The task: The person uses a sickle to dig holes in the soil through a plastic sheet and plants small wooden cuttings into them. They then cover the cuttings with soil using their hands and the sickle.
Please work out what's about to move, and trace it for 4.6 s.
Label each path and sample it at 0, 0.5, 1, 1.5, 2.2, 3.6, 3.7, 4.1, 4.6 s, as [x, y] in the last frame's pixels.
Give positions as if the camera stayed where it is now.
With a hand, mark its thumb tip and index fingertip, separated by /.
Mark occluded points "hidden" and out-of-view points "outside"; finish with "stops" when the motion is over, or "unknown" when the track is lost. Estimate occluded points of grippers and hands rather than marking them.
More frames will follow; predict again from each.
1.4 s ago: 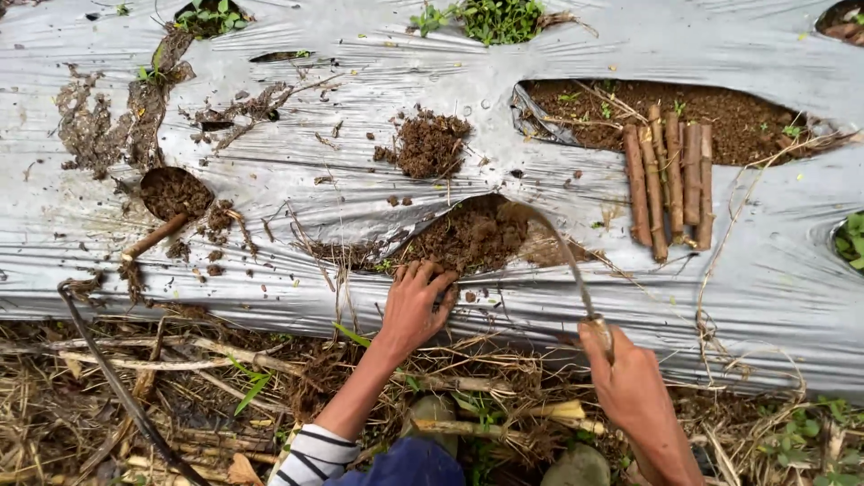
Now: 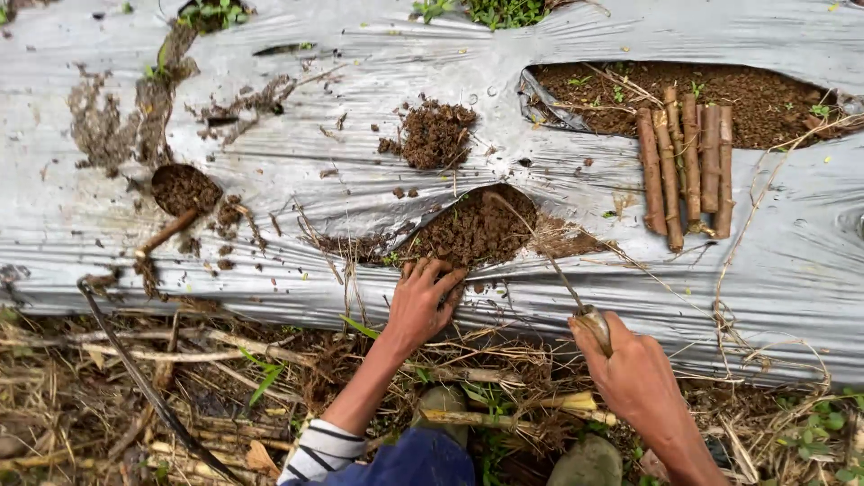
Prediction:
curved sickle with wooden handle: [563, 278] [534, 290] [544, 287] [590, 271] [559, 224] [555, 209] [562, 209] [642, 265] [606, 275]
left hand: [456, 288]/[462, 271] [454, 285]/[461, 273] [455, 288]/[460, 273] [461, 267]/[454, 251] [520, 252]/[520, 221] [511, 150]/[506, 112] [511, 152]/[508, 107] [499, 249]/[495, 237] [499, 309]/[516, 287]
right hand: [577, 333]/[591, 344] [552, 326]/[569, 341] [567, 337]/[595, 350] [598, 333]/[597, 353] [580, 274]/[596, 259] [581, 272]/[603, 253] [583, 273]/[602, 253] [648, 344]/[635, 364] [614, 325]/[606, 355]

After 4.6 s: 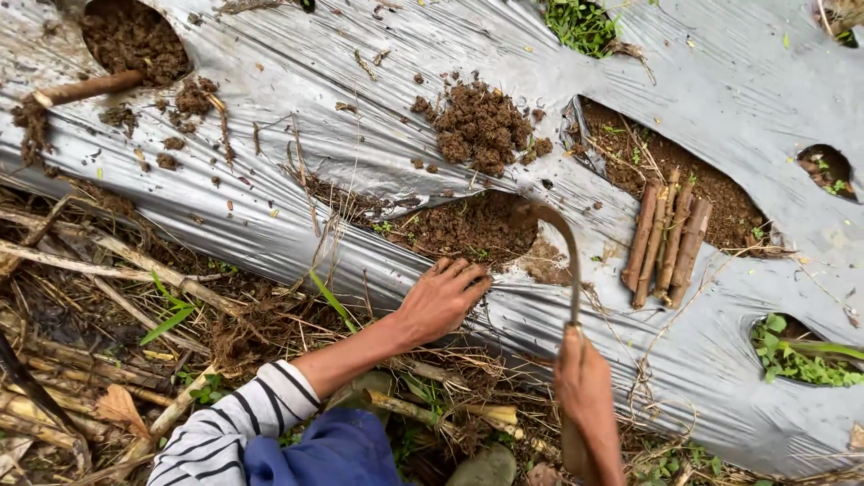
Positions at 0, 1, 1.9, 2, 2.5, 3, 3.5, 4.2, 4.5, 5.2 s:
curved sickle with wooden handle: [575, 290] [558, 290] [529, 321] [528, 302] [569, 315] [511, 312] [525, 308] [515, 287] [499, 280] [505, 278]
left hand: [464, 294]/[489, 277] [465, 299]/[490, 280] [453, 297]/[469, 278] [453, 295]/[467, 279] [454, 293]/[457, 264] [455, 297]/[450, 277] [449, 293]/[446, 271] [439, 285]/[434, 263] [431, 281]/[427, 263] [420, 273]/[424, 260]
right hand: [571, 334]/[553, 358] [556, 330]/[540, 350] [543, 363]/[538, 356] [537, 346]/[529, 365] [581, 368]/[570, 394] [516, 353]/[506, 368] [536, 353]/[537, 351] [525, 335]/[523, 368] [506, 324]/[501, 350] [511, 328]/[502, 353]

